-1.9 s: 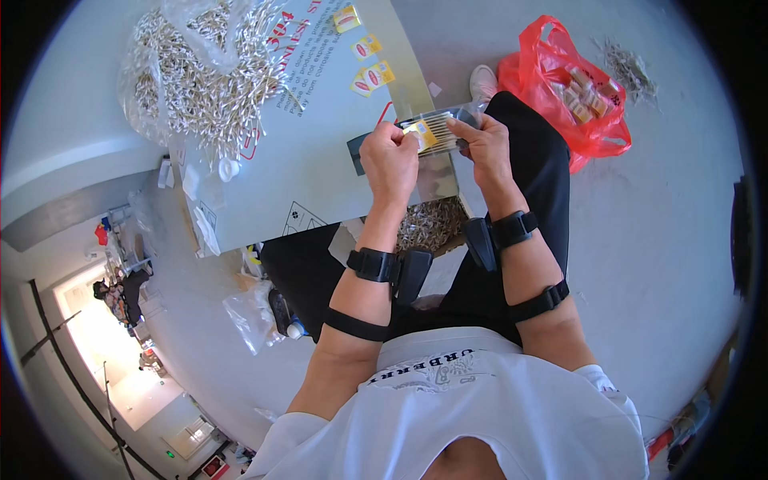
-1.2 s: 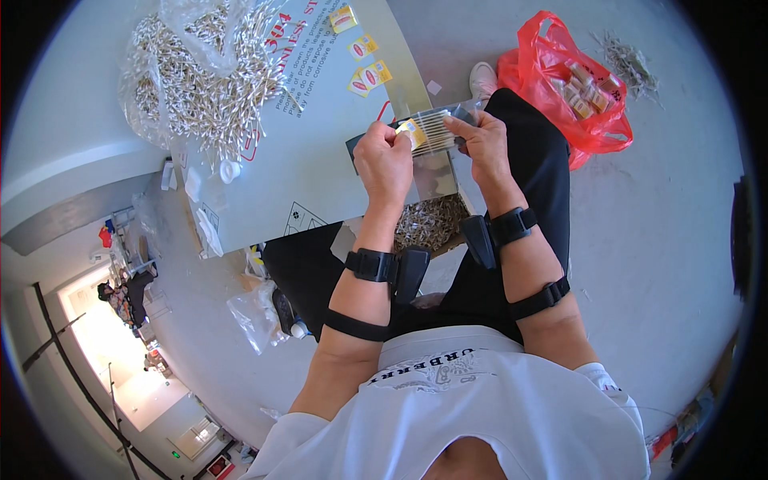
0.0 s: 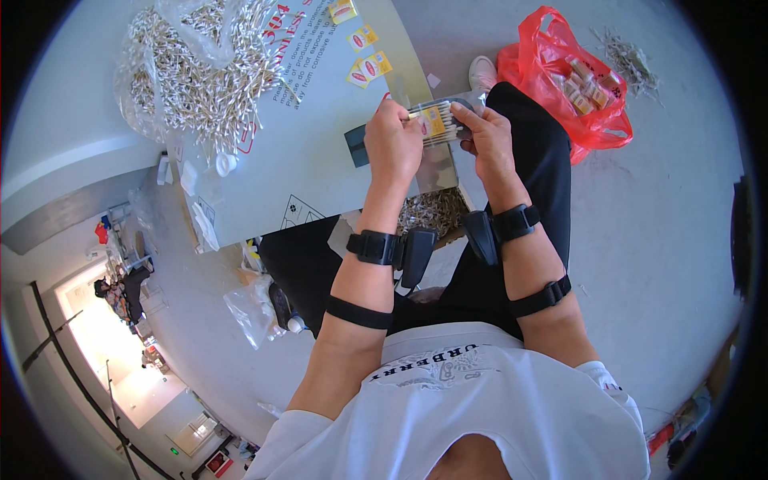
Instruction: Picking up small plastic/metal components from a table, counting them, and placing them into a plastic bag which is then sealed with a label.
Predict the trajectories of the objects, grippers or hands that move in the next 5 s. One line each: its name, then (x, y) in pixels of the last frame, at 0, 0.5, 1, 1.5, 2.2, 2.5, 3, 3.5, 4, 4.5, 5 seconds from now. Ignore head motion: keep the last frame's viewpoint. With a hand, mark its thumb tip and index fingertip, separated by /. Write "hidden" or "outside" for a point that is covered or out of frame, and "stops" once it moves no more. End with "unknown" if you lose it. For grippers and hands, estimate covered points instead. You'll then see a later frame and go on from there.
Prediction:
clear plastic bag of cotton swabs: (442, 120) (438, 117) (436, 117) (430, 120) (432, 120) (430, 121) (425, 123) (429, 123) (368, 123) stops
left hand: (416, 122)/(407, 120) (440, 154)/(413, 109) (440, 152)/(389, 113) (442, 151)/(395, 112) (446, 154)/(395, 116) unknown
right hand: (450, 106)/(456, 114) (446, 115)/(453, 121) (460, 115)/(467, 126) (448, 106)/(446, 110) (453, 100)/(449, 104) (450, 102)/(449, 110) (456, 99)/(453, 107) (496, 91)/(501, 87) (316, 103)/(327, 89) (335, 122)/(335, 119) (338, 148)/(324, 121)

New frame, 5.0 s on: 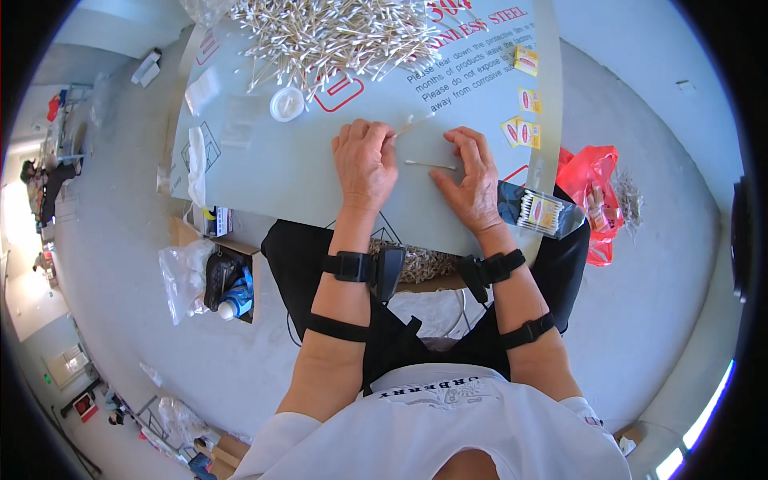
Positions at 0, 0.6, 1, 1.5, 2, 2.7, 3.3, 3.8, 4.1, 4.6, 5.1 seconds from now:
left hand: (387, 143)/(389, 135) (398, 121)/(395, 111) (393, 95)/(388, 91) (441, 169)/(431, 144) (395, 124)/(401, 106) (379, 71)/(399, 46) (407, 139)/(412, 116) (403, 132)/(406, 117) (355, 77)/(359, 52) (372, 79)/(375, 42) (397, 81)/(410, 51)
right hand: (439, 173)/(448, 140) (432, 180)/(438, 151) (432, 180)/(441, 154) (448, 167)/(452, 144) (413, 84)/(427, 65) (438, 99)/(447, 100) (440, 108)/(447, 100) (443, 141)/(445, 138) (409, 69)/(422, 60) (405, 62)/(412, 62) (448, 97)/(458, 99)

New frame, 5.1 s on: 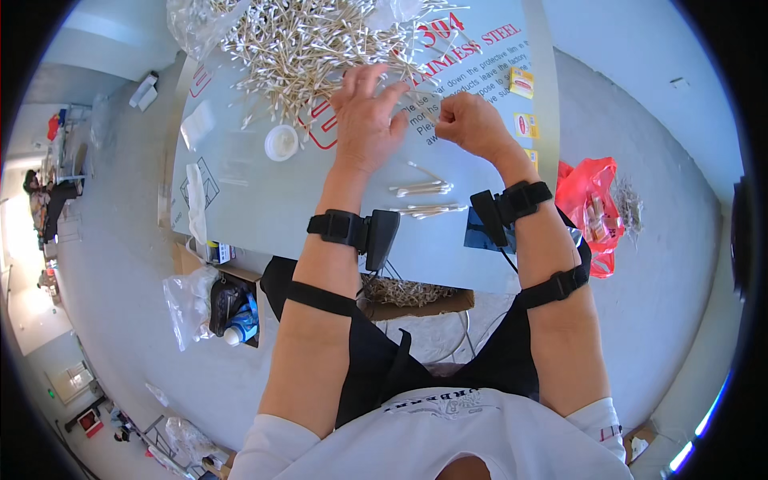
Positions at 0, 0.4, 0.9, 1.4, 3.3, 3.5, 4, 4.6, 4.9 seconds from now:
row of cotton swabs: (428, 210) (428, 210) (446, 206) (464, 201) (468, 212) (464, 209) (467, 210) (491, 230) (488, 228)
left hand: (390, 113)/(401, 80) (410, 150)/(422, 130) (454, 226)/(434, 176) (449, 177)/(432, 139) (445, 197)/(449, 192) (437, 193)/(440, 190) (470, 215)/(465, 168) (481, 209)/(466, 167) (490, 248)/(486, 197)
right hand: (442, 127)/(452, 128) (443, 158)/(445, 153) (486, 199)/(482, 188) (491, 173)/(478, 151) (487, 207)/(493, 191) (488, 207)/(492, 192) (504, 207)/(501, 190) (511, 212)/(506, 188) (529, 212)/(518, 189)

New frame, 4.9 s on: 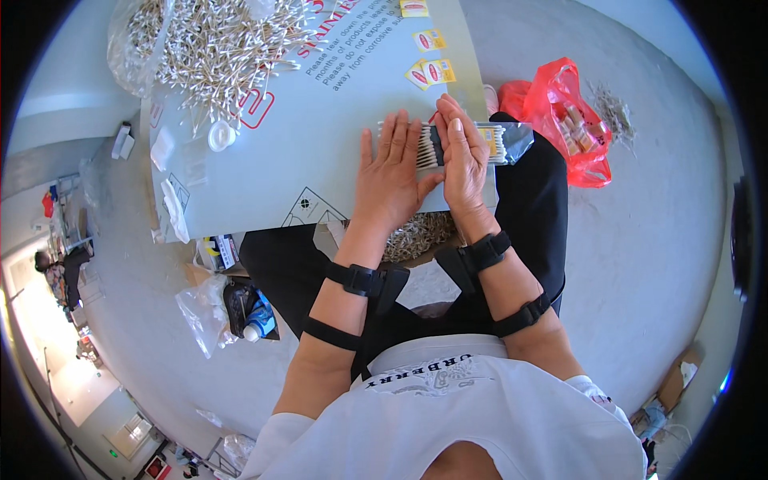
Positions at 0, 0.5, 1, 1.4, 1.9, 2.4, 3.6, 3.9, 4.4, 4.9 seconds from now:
left hand: (438, 169)/(414, 120) (388, 129)/(366, 101) (433, 168)/(408, 112) (430, 172)/(418, 121) unknown
right hand: (458, 118)/(443, 101) (445, 124)/(435, 105) (444, 150)/(435, 116) (441, 160)/(431, 132) (455, 170)/(448, 153) (448, 146)/(455, 145) (443, 165)/(436, 128) (446, 160)/(445, 137) (450, 144)/(451, 145) (453, 143)/(454, 143)

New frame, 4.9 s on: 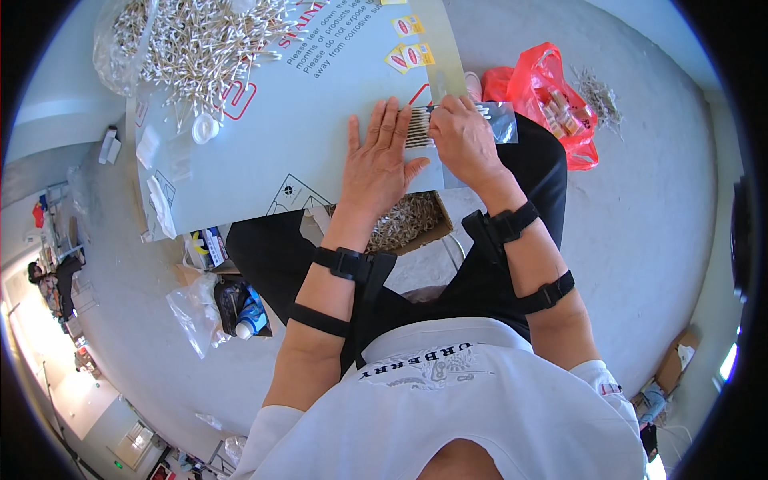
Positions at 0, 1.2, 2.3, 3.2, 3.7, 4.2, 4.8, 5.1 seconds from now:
clear plastic bag of cotton swabs: (494, 121) (463, 123) (478, 120) stops
row of cotton swabs: (414, 127) (433, 125) (466, 122) hidden hidden hidden hidden hidden
loose handful of cotton swabs: hidden hidden hidden (248, 43) (261, 23) (295, 77) (281, 68) (282, 69)
right hand: (436, 126)/(437, 126) (456, 131)/(461, 95) (484, 96)/(471, 112) (391, 139)/(387, 129) (386, 138)/(383, 129) (366, 119)/(368, 87) (333, 91)/(331, 83) (352, 119)/(357, 99)

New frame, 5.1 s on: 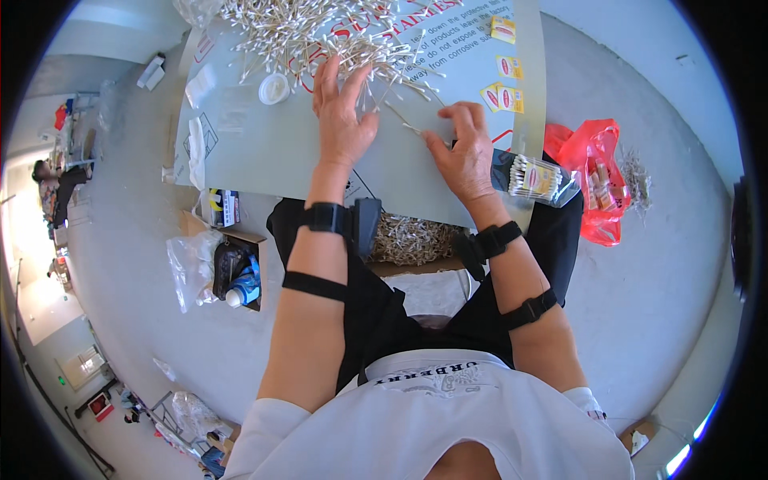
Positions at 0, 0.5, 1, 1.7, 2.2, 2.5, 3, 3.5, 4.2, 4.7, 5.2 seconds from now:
loose handful of cotton swabs: (379, 60) (369, 45) stops
small bunch of cotton swabs: (415, 86) (409, 86) (422, 99) (424, 101) (430, 107) (431, 109) (436, 114) (419, 113) (431, 143) (429, 153) (427, 153)
left hand: (371, 111)/(379, 70) (385, 101)/(385, 71) (388, 123)/(393, 106) (405, 150)/(403, 138) (404, 108)/(417, 92) (410, 105)/(419, 96) (420, 122)/(427, 114) (388, 105)/(387, 101) (408, 113)/(414, 93) (412, 151)/(410, 129) (394, 97)/(395, 95)
right hand: (428, 135)/(440, 118) (428, 102)/(433, 97) (434, 135)/(448, 111) (442, 133)/(448, 131) (453, 120)/(459, 112) (454, 118)/(460, 115) (450, 112)/(456, 107) (435, 110)/(440, 108) (453, 126)/(459, 122) (424, 101)/(422, 93) (444, 71)/(446, 69)

